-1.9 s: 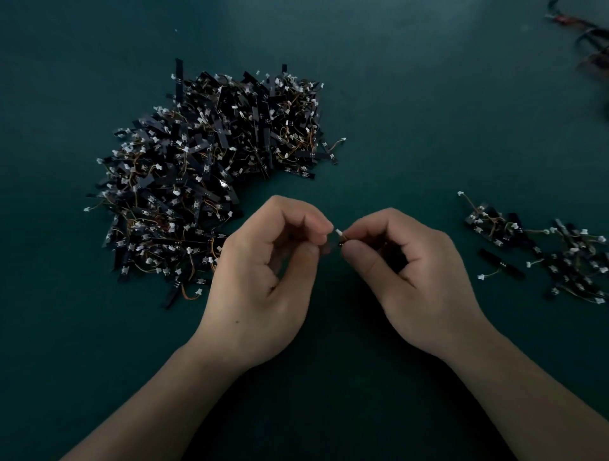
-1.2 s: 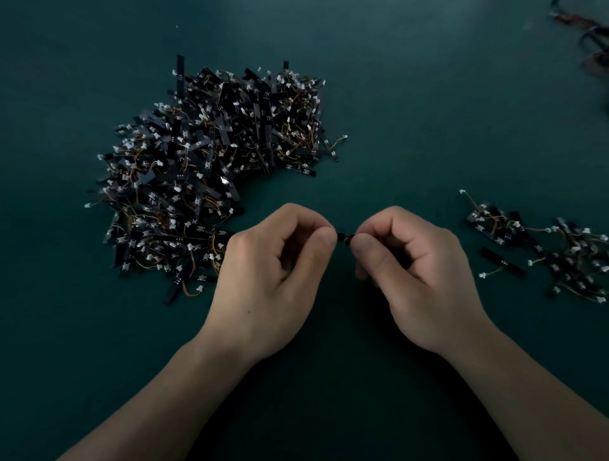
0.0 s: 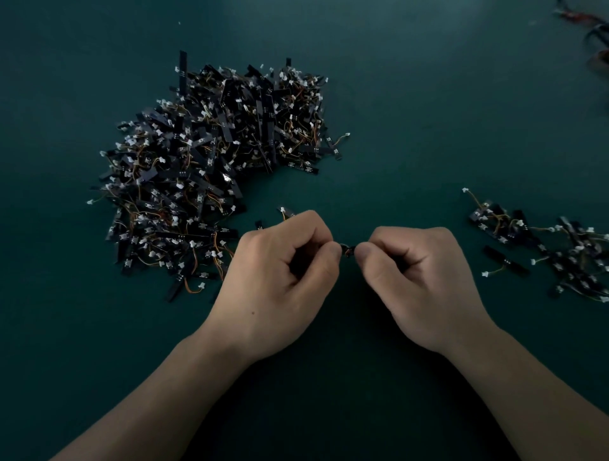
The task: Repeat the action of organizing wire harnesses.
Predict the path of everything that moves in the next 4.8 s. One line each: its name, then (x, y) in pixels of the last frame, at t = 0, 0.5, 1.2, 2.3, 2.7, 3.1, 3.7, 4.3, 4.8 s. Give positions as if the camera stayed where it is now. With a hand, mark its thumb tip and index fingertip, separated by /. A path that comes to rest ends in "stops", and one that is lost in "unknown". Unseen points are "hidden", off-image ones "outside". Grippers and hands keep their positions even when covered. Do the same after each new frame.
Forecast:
black strip wire harness with white plug: (347, 250) (349, 251) (343, 253) (594, 349) stops
black strip wire harness with white plug: hidden hidden hidden (357, 247) (349, 249) (351, 249) (348, 252) (364, 232) hidden
black strip wire harness with white plug: hidden hidden hidden hidden hidden hidden hidden (294, 245) (319, 233)
left hand: (329, 240)/(322, 264) (329, 239)/(324, 266) (327, 233)/(323, 260) (342, 237)/(343, 240) (329, 231)/(332, 253) (334, 236)/(327, 251) (329, 240)/(329, 256) (313, 229)/(319, 219) (312, 235)/(319, 232)
right hand: (361, 244)/(392, 284) (362, 246)/(398, 286) (353, 253)/(394, 296) (366, 226)/(369, 268) (365, 232)/(369, 264) (358, 251)/(368, 279) (359, 253)/(368, 282) (372, 244)/(392, 292) (372, 225)/(358, 209)

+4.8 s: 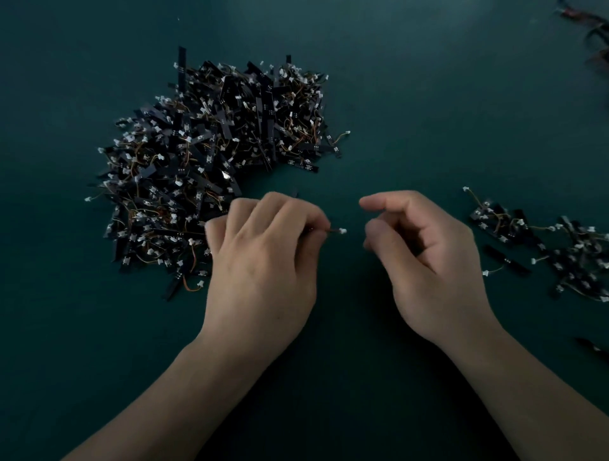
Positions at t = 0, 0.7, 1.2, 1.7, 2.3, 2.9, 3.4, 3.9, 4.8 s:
black strip wire harness with white plug: (319, 231) (341, 261) (351, 243) (350, 249) (348, 252) (344, 261) (585, 174) hidden hidden
black strip wire harness with white plug: (288, 207) (288, 207) (288, 207) (288, 207) (288, 207) (288, 207) (306, 223) (319, 236) (356, 249)
left hand: (312, 233)/(319, 230) (324, 240)/(332, 248) (330, 240)/(321, 277) (332, 243)/(310, 282) (330, 247)/(313, 283) (326, 247)/(316, 280) (313, 235)/(312, 207) (313, 243)/(309, 243) (349, 252)/(347, 244)
right hand: (372, 224)/(359, 207) (353, 248)/(357, 271) (367, 235)/(369, 263) (361, 242)/(369, 271) (362, 245)/(370, 271) (350, 258)/(382, 295) (453, 202)/(422, 161) (380, 222)/(367, 202) (361, 233)/(360, 232)

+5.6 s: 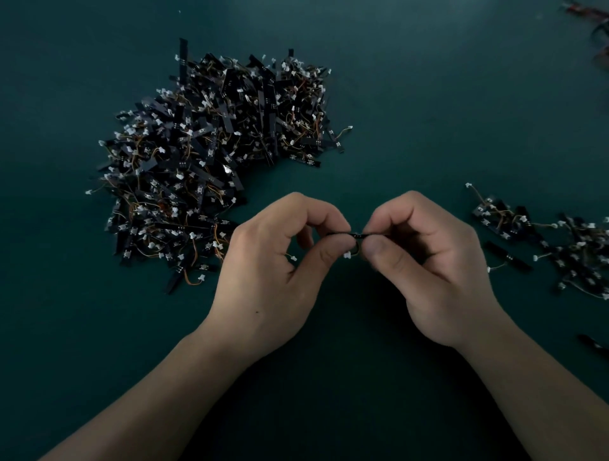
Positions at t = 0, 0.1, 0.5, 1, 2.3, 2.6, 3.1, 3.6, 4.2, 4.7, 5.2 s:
black strip wire harness with white plug: (357, 235) (356, 235) (358, 234) (359, 232) (355, 228) (354, 233) (508, 166) hidden hidden hidden hidden
black strip wire harness with white plug: hidden hidden hidden hidden hidden hidden hidden (302, 223) (298, 224) (347, 224) (338, 233)
left hand: (347, 233)/(341, 233) (343, 234)/(341, 233) (345, 234)/(344, 235) (349, 233)/(342, 232) (343, 227)/(339, 226) (342, 231)/(341, 231) (304, 213)/(308, 188) (262, 246)/(298, 197) (274, 248)/(309, 213) (266, 250)/(301, 213) (295, 253)/(312, 249)
right hand: (367, 236)/(368, 241) (366, 238)/(366, 240) (369, 236)/(368, 237) (368, 232)/(371, 237) (365, 230)/(366, 233) (365, 233)/(363, 237) (424, 210)/(391, 214) (388, 214)/(367, 213) (343, 244)/(326, 241) (374, 218)/(374, 207) (335, 251)/(334, 222)

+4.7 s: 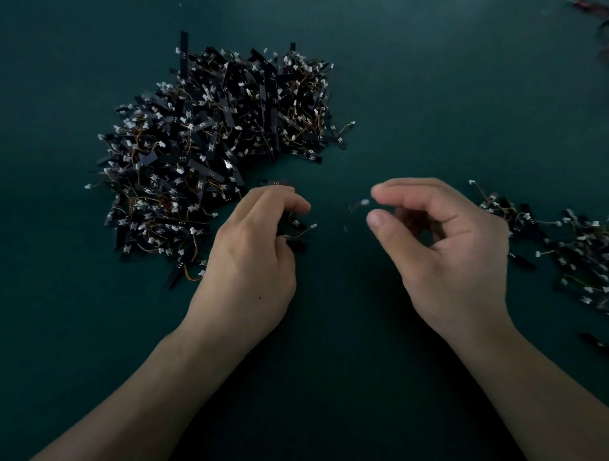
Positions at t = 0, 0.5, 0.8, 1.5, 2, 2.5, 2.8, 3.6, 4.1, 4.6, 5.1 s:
black strip wire harness with white plug: (349, 221) (340, 230) (355, 231) (344, 239) (345, 239) (344, 240) (343, 240) (343, 241) (343, 246) (344, 248) (359, 238)
left hand: (266, 246)/(302, 209) (296, 249)/(313, 245) (301, 243)/(309, 210) (333, 247)/(334, 248) (332, 233)/(327, 258) (329, 233)/(323, 261) (329, 231)/(323, 261) (327, 234)/(320, 263) (327, 236)/(322, 266) (325, 238)/(321, 266) (315, 231)/(328, 203)
right hand: (376, 214)/(377, 203) (337, 247)/(336, 218) (351, 232)/(349, 234) (356, 231)/(351, 240) (358, 232)/(361, 261) (354, 233)/(356, 259) (353, 233)/(358, 260) (354, 234)/(354, 259) (355, 239)/(359, 266) (355, 243)/(359, 270) (366, 240)/(396, 282)

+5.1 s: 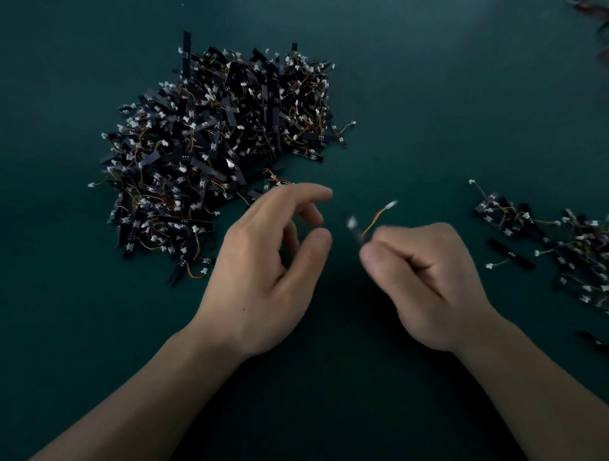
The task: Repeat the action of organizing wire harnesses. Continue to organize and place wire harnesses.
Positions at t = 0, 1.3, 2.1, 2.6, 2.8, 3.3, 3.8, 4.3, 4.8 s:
black strip wire harness with white plug: hidden (333, 222) (356, 221) (342, 232) (345, 227) (346, 238) (347, 247) stops
left hand: (316, 229)/(329, 201) (307, 233)/(332, 206) (318, 211)/(339, 244) (309, 201)/(328, 249) (339, 225)/(334, 248) (328, 229)/(327, 259) (327, 236)/(319, 269) (326, 241)/(323, 268) (329, 233)/(326, 263)
right hand: (367, 238)/(396, 280) (358, 228)/(346, 212) (361, 224)/(353, 211) (368, 224)/(363, 256) (369, 220)/(360, 252) (364, 231)/(365, 266) (360, 236)/(364, 268) (361, 236)/(362, 269) (365, 236)/(368, 269)

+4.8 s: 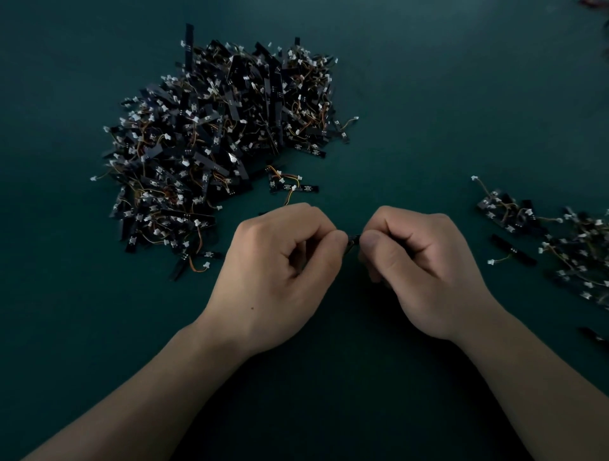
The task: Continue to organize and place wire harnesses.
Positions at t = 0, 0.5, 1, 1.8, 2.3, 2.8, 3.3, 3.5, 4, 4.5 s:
black strip wire harness with white plug: (304, 188) (304, 188) (307, 189) (343, 230) (351, 230) (351, 234) (351, 237) stops
left hand: (332, 228)/(328, 258) (322, 229)/(321, 260) (315, 238)/(318, 189) (335, 224)/(325, 207) (332, 219)/(333, 248) (331, 226)/(325, 253) (332, 231)/(328, 254) stops
right hand: (367, 231)/(370, 264) (357, 242)/(382, 281) (434, 192)/(416, 160) (354, 224)/(347, 240) (368, 219)/(367, 250) (365, 223)/(375, 262) (364, 232)/(386, 269) stops

